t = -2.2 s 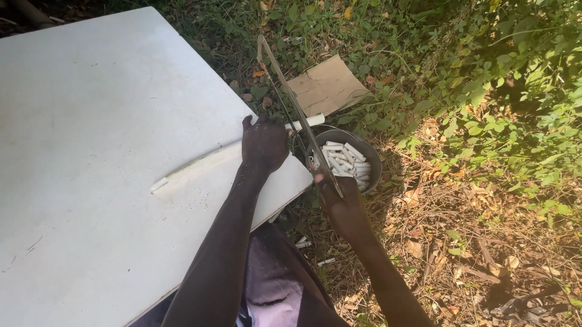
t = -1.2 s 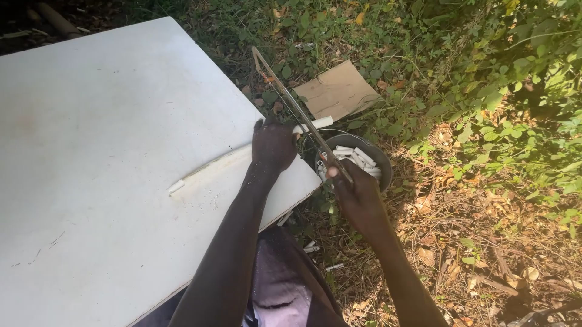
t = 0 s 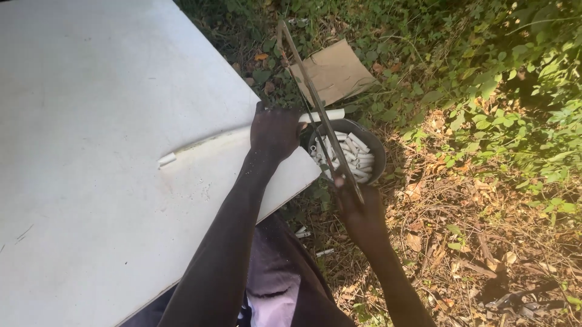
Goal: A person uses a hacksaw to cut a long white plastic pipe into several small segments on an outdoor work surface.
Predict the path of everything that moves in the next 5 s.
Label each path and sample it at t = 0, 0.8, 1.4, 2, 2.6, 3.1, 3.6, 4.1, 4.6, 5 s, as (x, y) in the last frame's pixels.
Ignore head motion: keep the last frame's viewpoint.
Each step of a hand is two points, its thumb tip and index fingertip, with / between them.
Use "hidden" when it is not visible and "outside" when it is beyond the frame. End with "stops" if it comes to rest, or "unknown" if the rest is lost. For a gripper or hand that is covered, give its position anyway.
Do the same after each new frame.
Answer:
metal hacksaw: (318, 114) (338, 143) (329, 131) (324, 114) (317, 110) (333, 139) (338, 151) (320, 109) (311, 96) (330, 144)
long white plastic pipe: (249, 133) (245, 123) (247, 123) (243, 113) (242, 118) stops
left hand: (302, 118)/(293, 119) (298, 109)/(286, 114) (298, 111)/(288, 112) (293, 107)/(286, 105) (291, 108)/(286, 103) (300, 113)/(289, 114) (299, 110)/(289, 109) (301, 112)/(290, 112) stops
right hand: (342, 181)/(336, 209) (364, 221)/(362, 248) (350, 195)/(341, 219) (343, 180)/(340, 215) (338, 172)/(329, 198) (352, 207)/(354, 245) (363, 221)/(354, 251) (342, 178)/(335, 193) (330, 165)/(326, 190) (348, 231)/(345, 258)

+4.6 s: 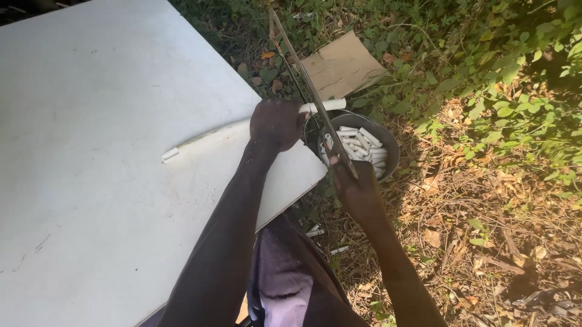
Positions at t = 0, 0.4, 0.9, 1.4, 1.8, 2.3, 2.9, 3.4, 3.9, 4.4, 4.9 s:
metal hacksaw: (311, 98) (334, 146) (339, 161) (325, 137) (317, 95) (324, 127) (320, 113) (329, 125) (348, 109) (252, 110) (234, 135)
long white plastic pipe: (250, 125) (249, 126) (249, 129) (248, 128) (251, 125) (251, 124) (250, 126) (252, 126) (234, 131) (238, 123) (246, 124)
short white pipe segment: hidden hidden hidden hidden hidden hidden hidden hidden (313, 131) (317, 119) (319, 127)
left hand: (305, 114)/(293, 117) (305, 116)/(293, 119) (304, 115)/(291, 118) (303, 116)/(292, 116) (309, 119)/(298, 119) (304, 125)/(299, 118) (302, 127)/(297, 120) (304, 126)/(301, 115) (301, 127)/(295, 115) (298, 95)/(282, 90) (306, 112)/(298, 102)
right hand: (334, 168)/(331, 193) (356, 234)/(354, 262) (357, 248)/(370, 255) (348, 222)/(351, 215) (339, 155)/(339, 185) (369, 229)/(363, 261) (342, 180)/(345, 188) (362, 192)/(359, 220) (363, 180)/(357, 201) (307, 160)/(305, 164) (281, 182)/(276, 167)

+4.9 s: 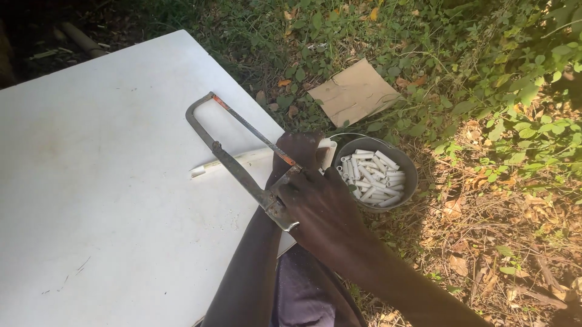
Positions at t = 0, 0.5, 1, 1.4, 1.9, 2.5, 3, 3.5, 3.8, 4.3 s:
metal hacksaw: (247, 166) (247, 167) (247, 167) (247, 167) (247, 167) (247, 167) (242, 169) (311, 94) (343, 125) (321, 148)
long white plastic pipe: (259, 154) (249, 156) (250, 154) (250, 153) (250, 152) (274, 145) (278, 146) (278, 149) (275, 161) (275, 164)
short white pipe segment: (328, 155) (323, 156) (338, 143) (360, 210) hidden hidden hidden hidden hidden hidden
left hand: (316, 142)/(308, 132) (318, 150)/(312, 141) (318, 151)/(313, 140) (316, 150)/(314, 136) (312, 143)/(314, 132) (316, 143)/(308, 134) (313, 143)/(305, 136) (310, 146)/(304, 141) (310, 157)/(302, 149) (307, 157)/(301, 150)
right hand: (291, 212)/(286, 199) (335, 159)/(332, 153) (330, 150)/(323, 142) (361, 196)/(353, 198) (366, 176)/(367, 179) (343, 135)/(339, 133) (295, 243)/(276, 213) (334, 168)/(332, 183) (371, 202)/(363, 232) (357, 210)/(350, 244)

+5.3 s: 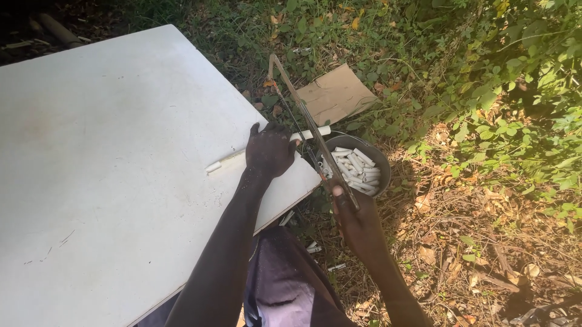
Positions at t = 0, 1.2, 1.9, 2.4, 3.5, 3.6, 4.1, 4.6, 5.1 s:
metal hacksaw: (309, 134) (305, 121) (304, 111) (334, 171) (308, 125) (318, 129) (307, 121) (313, 130) (327, 155)
long white plastic pipe: (267, 147) (271, 147) (276, 148) (267, 143) (267, 136) stops
right hand: (339, 184)/(327, 212) (329, 172)/(327, 200) (329, 167)/(326, 197) (363, 231)/(376, 269) (346, 182)/(341, 207) (344, 182)/(340, 212) (350, 190)/(348, 219) (343, 184)/(339, 212) (349, 215)/(355, 245)

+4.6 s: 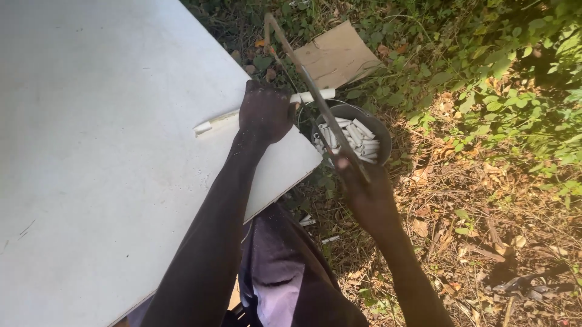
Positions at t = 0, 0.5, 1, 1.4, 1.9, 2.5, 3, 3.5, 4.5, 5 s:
metal hacksaw: (315, 100) (331, 128) (322, 132) (320, 132) (314, 123) (323, 102) (332, 122) (327, 114) (327, 124) (338, 119)
long white plastic pipe: (264, 108) (264, 105) (262, 106) (262, 107) (260, 108) (260, 108) (257, 107) (257, 107) (255, 106) (240, 110)
right hand: (349, 165)/(343, 197) (354, 201)/(359, 232) (350, 203)/(349, 231) (343, 208)/(334, 233) (334, 203)/(325, 226) (348, 170)/(336, 194) (359, 188)/(343, 215) (348, 178)/(336, 175) (348, 193)/(337, 211) (362, 186)/(350, 216)

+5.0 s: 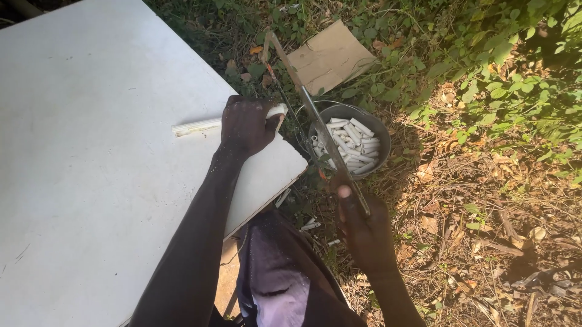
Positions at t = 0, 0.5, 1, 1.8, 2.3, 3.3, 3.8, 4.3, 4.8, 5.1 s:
metal hacksaw: (314, 125) (206, 98) (186, 127) (211, 126) (211, 126) (211, 126) (200, 118) (322, 69) (309, 95) (293, 99)
long white plastic pipe: (229, 123) (236, 119) (239, 121) (242, 119) (241, 122) (237, 117) (238, 119) (227, 126) (244, 121) (249, 119)
short white pipe segment: (280, 120) (289, 114) (292, 116) (296, 110) (301, 111) hidden hidden hidden hidden hidden
left hand: (280, 117)/(271, 118) (281, 116)/(270, 100) (279, 107)/(273, 94) (277, 107)/(269, 88) (279, 110)/(271, 87) (280, 119)/(273, 89) (286, 119)/(282, 85) (246, 129)/(243, 107) (258, 120)/(254, 112) (267, 123)/(265, 114)
right hand: (346, 190)/(336, 222) (280, 151)/(281, 156) (240, 186)/(241, 159) (294, 111)/(289, 102) (308, 123)/(300, 107) (266, 162)/(264, 130) (268, 167)/(255, 160) (340, 163)/(334, 168) (337, 173)/(326, 178) (326, 177)/(315, 183)

